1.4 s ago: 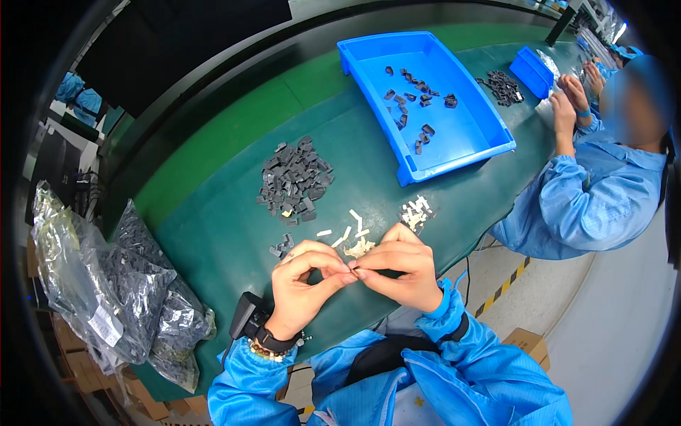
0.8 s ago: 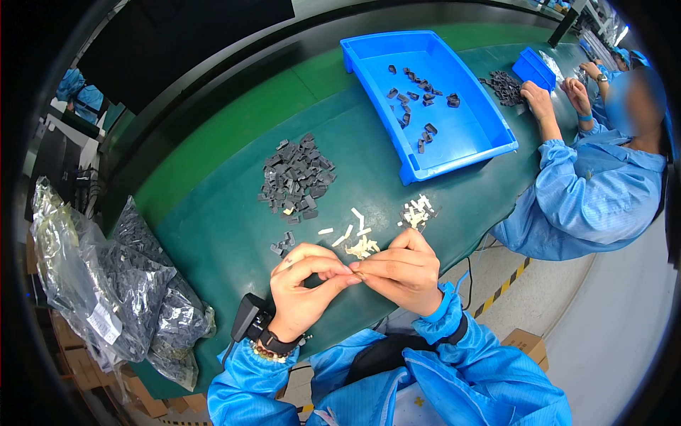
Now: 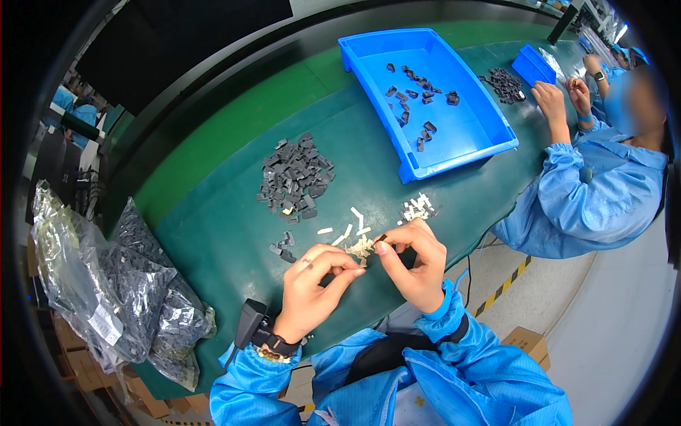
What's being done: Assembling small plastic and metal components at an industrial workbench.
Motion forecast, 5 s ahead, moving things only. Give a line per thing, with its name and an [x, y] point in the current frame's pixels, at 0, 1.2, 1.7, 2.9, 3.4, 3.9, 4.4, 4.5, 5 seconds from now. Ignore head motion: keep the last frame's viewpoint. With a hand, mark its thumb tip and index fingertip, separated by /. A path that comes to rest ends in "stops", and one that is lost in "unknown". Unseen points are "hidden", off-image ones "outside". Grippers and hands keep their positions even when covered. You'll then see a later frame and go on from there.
thin black adhesive strip: [379, 239] [368, 245] [357, 251] stops
left hand: [357, 273]/[352, 268] [330, 258]/[332, 248] [333, 268]/[336, 249] unknown
right hand: [378, 247]/[379, 242] [366, 254]/[368, 249] [360, 259]/[360, 258] stops

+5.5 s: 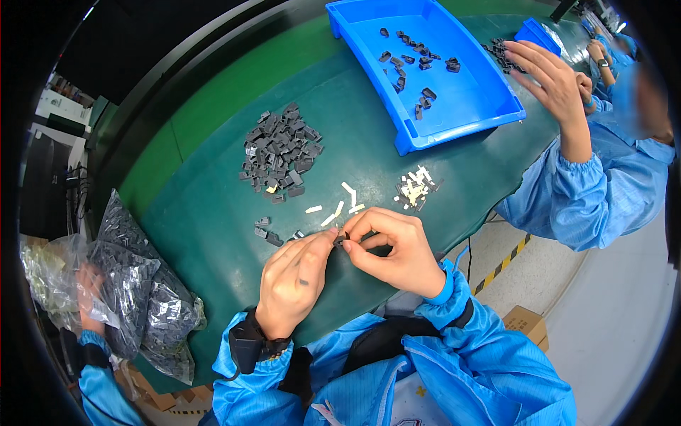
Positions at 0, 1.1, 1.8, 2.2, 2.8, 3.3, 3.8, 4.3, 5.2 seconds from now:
small dark gray plastic shell: [339, 241] [359, 283] [347, 263] [346, 257] [455, 95] [436, 92] stops
left hand: [324, 248]/[328, 233] [347, 283]/[330, 289] [336, 259]/[318, 270] [334, 255]/[315, 262] [354, 260]/[337, 253] [356, 258]/[347, 252] [354, 256]/[345, 252] stops
right hand: [349, 246]/[351, 243] [362, 288]/[366, 248] [355, 269]/[355, 253] [352, 261]/[347, 247] [455, 122]/[462, 100] [419, 199]/[425, 189] [416, 202]/[422, 194] [425, 186]/[430, 181] [424, 186]/[425, 181]

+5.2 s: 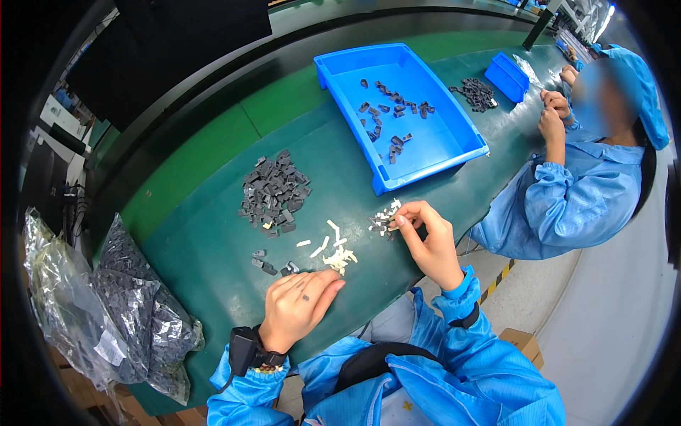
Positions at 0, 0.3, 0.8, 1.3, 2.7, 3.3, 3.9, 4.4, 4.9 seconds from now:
thin black adhesive strip: hidden [394, 217] [397, 210] [336, 266] [330, 270] [326, 266] [332, 270] [333, 279] [337, 281]
left hand: [336, 283]/[332, 277] [336, 282]/[332, 277] [335, 281]/[332, 276] [331, 278]/[324, 261] [324, 272]/[324, 265] [313, 270]/[314, 268] [317, 283]/[325, 270] [336, 284]/[326, 275] [337, 285]/[326, 275]
right hand: [399, 220]/[400, 216] [401, 218]/[398, 209] [404, 214]/[398, 208] [346, 262]/[340, 257] [338, 270]/[336, 263] [344, 258]/[341, 256] [337, 276]/[338, 271] [340, 278]/[337, 270] [343, 281]/[339, 273]

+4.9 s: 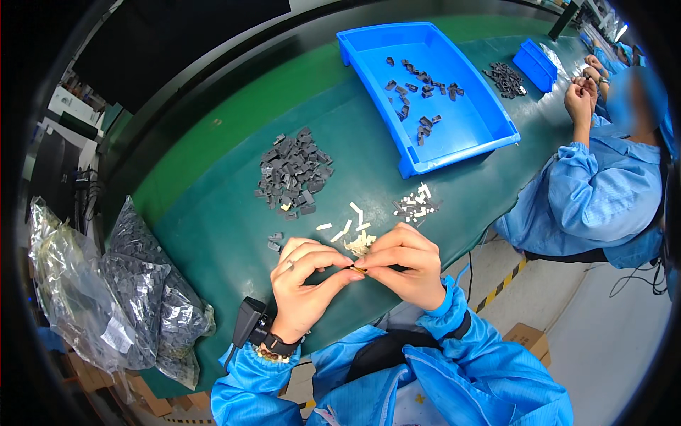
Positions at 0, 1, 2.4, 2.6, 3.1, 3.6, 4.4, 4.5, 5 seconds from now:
small dark gray plastic shell: hidden hidden hidden hidden [304, 253] [318, 246] [344, 259] stops
thin black adhesive strip: [358, 268] [358, 267] [376, 246] [386, 236] [383, 235] [376, 238] [358, 249] stops
pale yellow backing paper scrap: hidden [357, 270] [357, 245] [340, 261] [340, 261] [340, 261] hidden hidden hidden
left hand: [357, 273]/[346, 262] [357, 271]/[344, 268] [343, 255]/[345, 248] [322, 247]/[322, 242] [310, 258]/[306, 247] [321, 250]/[312, 242] [333, 261]/[336, 257] stops
right hand: [363, 269]/[361, 260] [366, 262]/[361, 257] [376, 252]/[379, 246] [380, 245]/[384, 238] [379, 243]/[382, 238] [374, 246]/[376, 241] [358, 259]/[355, 256] [358, 258]/[355, 255] [358, 258]/[360, 257]

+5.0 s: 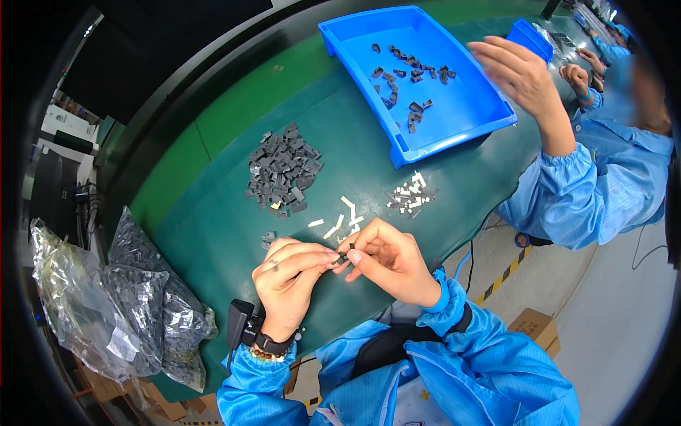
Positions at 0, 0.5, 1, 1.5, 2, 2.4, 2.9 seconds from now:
small dark gray plastic shell: [340, 259] [341, 259] [342, 260] [340, 273] [357, 305] [346, 287] [345, 273]
thin black adhesive strip: [352, 247] [351, 248] [350, 249] [347, 261] hidden hidden hidden
right hand: [352, 254]/[355, 253] [351, 257]/[353, 256] [350, 259]/[351, 256] [349, 270]/[349, 265] [355, 303]/[338, 256] [347, 296]/[350, 275] [345, 280]/[343, 263]

